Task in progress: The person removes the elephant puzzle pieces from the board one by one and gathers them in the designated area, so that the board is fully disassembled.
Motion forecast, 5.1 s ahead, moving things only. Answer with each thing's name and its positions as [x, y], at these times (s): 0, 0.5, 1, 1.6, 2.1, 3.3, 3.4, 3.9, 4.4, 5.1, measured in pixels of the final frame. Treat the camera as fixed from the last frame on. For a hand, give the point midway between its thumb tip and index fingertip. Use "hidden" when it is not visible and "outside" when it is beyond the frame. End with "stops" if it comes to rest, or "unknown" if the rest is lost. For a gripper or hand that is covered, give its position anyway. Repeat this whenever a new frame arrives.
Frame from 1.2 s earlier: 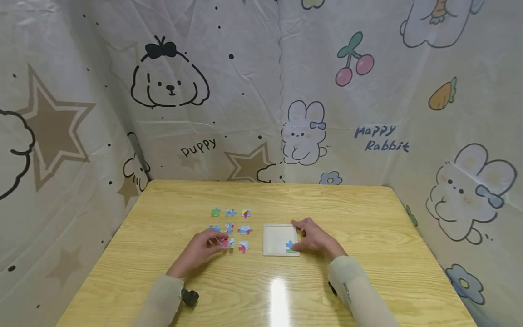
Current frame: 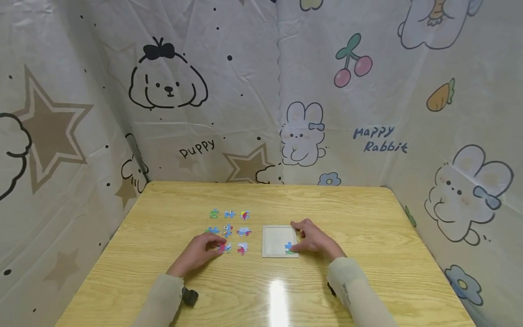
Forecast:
blue and green corner puzzle piece: [290, 248] [290, 248] [290, 248] [290, 248] [290, 248] [291, 248] [291, 248] [288, 247] [271, 243] [236, 240]
left hand: [225, 244] [225, 244] [248, 238] [287, 246] [288, 247] [290, 245] [290, 244] [287, 241] [270, 239] [235, 236]

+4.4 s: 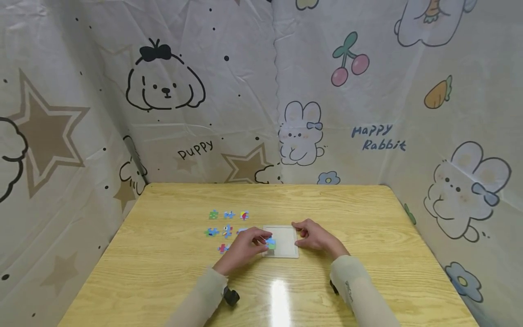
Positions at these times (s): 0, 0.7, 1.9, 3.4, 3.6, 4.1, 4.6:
blue and green corner puzzle piece: [271, 243] [236, 241] [212, 247] [208, 248] stops
left hand: [269, 239] [235, 237] [211, 242] [207, 243] stops

